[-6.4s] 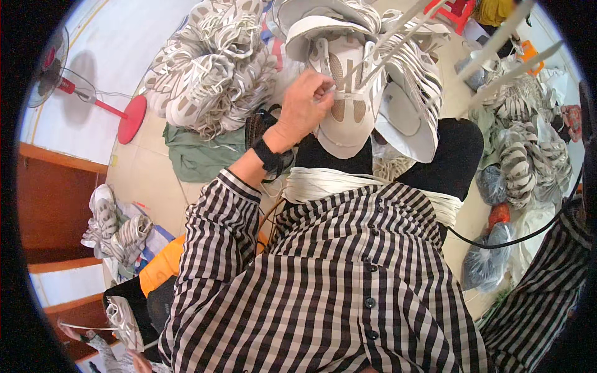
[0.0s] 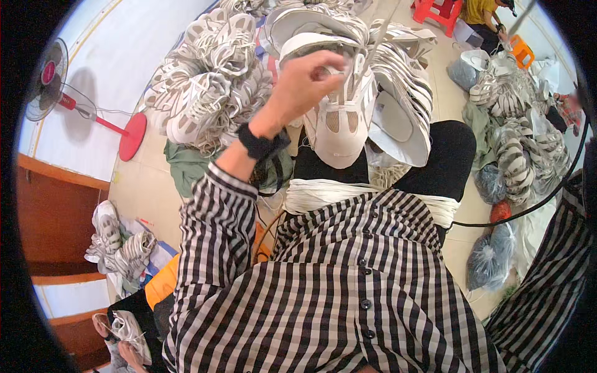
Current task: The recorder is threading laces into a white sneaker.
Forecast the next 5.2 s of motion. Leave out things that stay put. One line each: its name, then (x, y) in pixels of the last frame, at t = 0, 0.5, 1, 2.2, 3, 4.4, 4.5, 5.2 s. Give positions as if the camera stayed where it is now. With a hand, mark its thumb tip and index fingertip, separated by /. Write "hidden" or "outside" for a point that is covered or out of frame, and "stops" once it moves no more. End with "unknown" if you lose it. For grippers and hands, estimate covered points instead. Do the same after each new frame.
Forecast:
white shoelace: (347, 104) (339, 97) (343, 100) (320, 101) (340, 100) (344, 101) stops
left hand: (337, 72)/(338, 66) (241, 15)/(259, 10) (144, 108)/(137, 105) (334, 138)/(329, 123) (331, 117)/(329, 106) (330, 112)/(330, 108) stops

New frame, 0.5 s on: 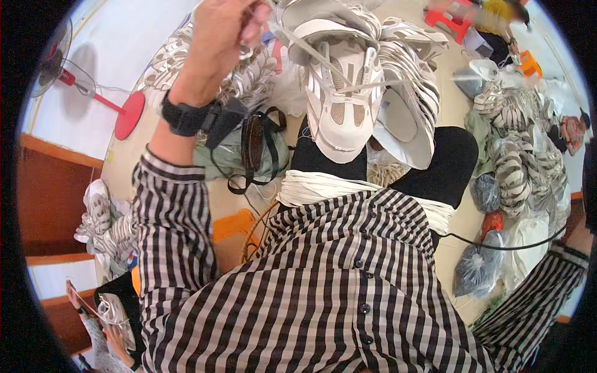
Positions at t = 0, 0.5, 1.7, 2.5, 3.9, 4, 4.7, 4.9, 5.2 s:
white shoelace: (349, 90) (349, 94) (327, 92) (347, 94) (351, 95) stops
left hand: outside (143, 86)/(136, 83) (337, 132)/(334, 116) (336, 110)/(335, 99) (336, 104)/(336, 100) (337, 104)/(336, 100) (336, 104)/(336, 102) (338, 101)/(337, 94) (331, 104)/(331, 96)

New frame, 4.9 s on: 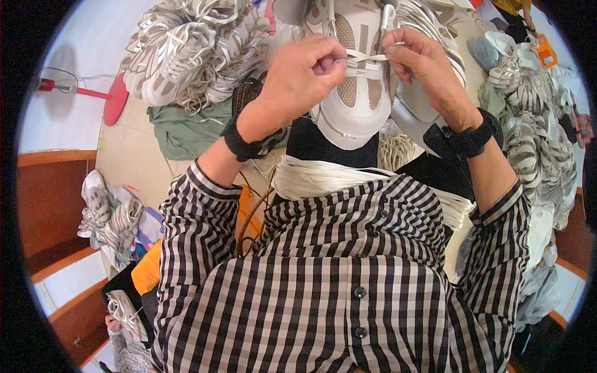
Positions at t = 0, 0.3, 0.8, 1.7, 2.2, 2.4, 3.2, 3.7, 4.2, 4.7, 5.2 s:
left hand: (343, 69)/(342, 60) (334, 73)/(334, 63) (342, 70)/(339, 64) (339, 73)/(341, 62) (337, 61)/(346, 52) (334, 73)/(343, 61) (343, 67)/(338, 76) (347, 77)/(345, 71) (352, 80)/(344, 67) (341, 78)/(335, 66) (327, 52)/(331, 37)
right hand: (389, 50)/(383, 48) (389, 51)/(382, 49) (388, 57)/(381, 54) (394, 45)/(387, 40) (395, 52)/(387, 46) (395, 52)/(387, 49) (401, 41)/(393, 35) (414, 11)/(419, 10) outside/(447, 1) (436, 56)/(434, 56) (436, 13)/(428, 3)

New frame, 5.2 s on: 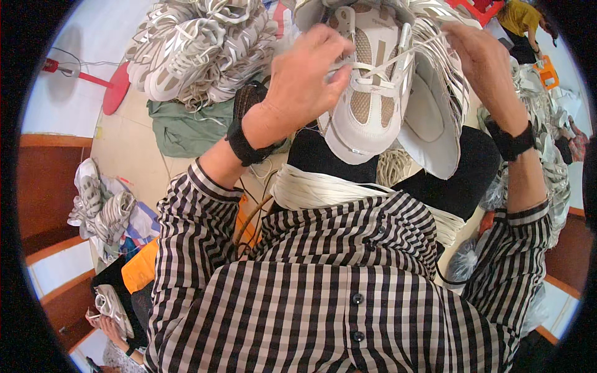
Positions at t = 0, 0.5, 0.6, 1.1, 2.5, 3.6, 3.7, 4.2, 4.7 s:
white sneaker upper: (369, 90) (366, 89) (364, 91) (361, 91) (366, 92) (367, 92) (367, 92) (365, 94) (358, 96)
left hand: (341, 66)/(347, 52) (362, 42)/(360, 35) (365, 38)/(364, 31) (364, 45)/(364, 38) (361, 50)/(364, 40) (323, 49)/(319, 52) (334, 48)/(331, 51) (372, 52)/(367, 47) (372, 60)/(367, 55)
right hand: (451, 38)/(445, 27) (404, 90)/(395, 79) (387, 99)/(380, 88) (382, 99)/(379, 85) (433, 33)/(426, 21) (465, 58)/(461, 52) (458, 64)/(453, 53) (393, 95)/(389, 83) (378, 101)/(378, 97)

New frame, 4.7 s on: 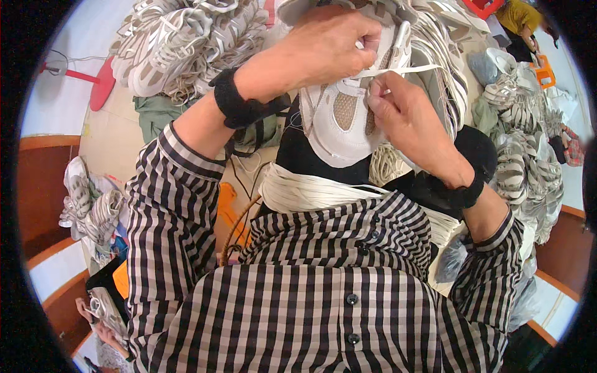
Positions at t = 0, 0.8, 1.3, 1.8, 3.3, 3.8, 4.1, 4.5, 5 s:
white shoelace: (368, 75) (364, 71) (367, 71) (370, 71) (357, 61) (369, 73) (370, 73) (373, 69) (375, 71)
left hand: (371, 54)/(365, 48) (342, 30)/(342, 28) (340, 24)/(339, 21) (348, 28)/(350, 23) (355, 45)/(354, 36) (357, 46)/(356, 40) (358, 46)/(355, 39) (360, 46)/(359, 38) (348, 50)/(352, 45)
right hand: (376, 99)/(376, 94) (388, 57)/(390, 47) (390, 67)/(388, 62) (398, 71)/(399, 69) (366, 92)/(366, 78) (393, 78)/(390, 65) (395, 71)/(392, 60) (404, 52)/(405, 46) (430, 62)/(424, 48)

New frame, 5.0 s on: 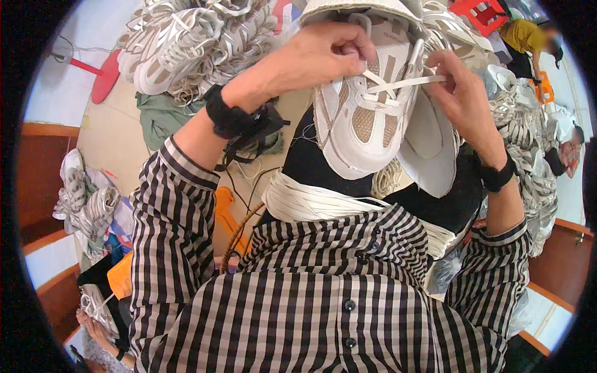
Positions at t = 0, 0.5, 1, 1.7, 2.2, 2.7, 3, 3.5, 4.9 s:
white shoelace: (385, 89) (379, 89) (371, 87) (436, 136) (458, 174) (378, 91) (374, 90) stops
left hand: (362, 67)/(366, 62) (263, 59)/(273, 50) (135, 65)/(135, 63) (44, 147)/(41, 150) (40, 170)/(41, 170) (178, 69)/(185, 54) (351, 73)/(354, 65) (340, 71)/(340, 64) (318, 54)/(351, 41)
right hand: (437, 82)/(432, 69) (506, 110)/(504, 100) (536, 171)/(539, 159) (560, 248)/(563, 247) (568, 249)/(570, 245) (443, 122)/(443, 113) (419, 100)/(419, 96) (412, 98)/(413, 91) (448, 105)/(442, 88)

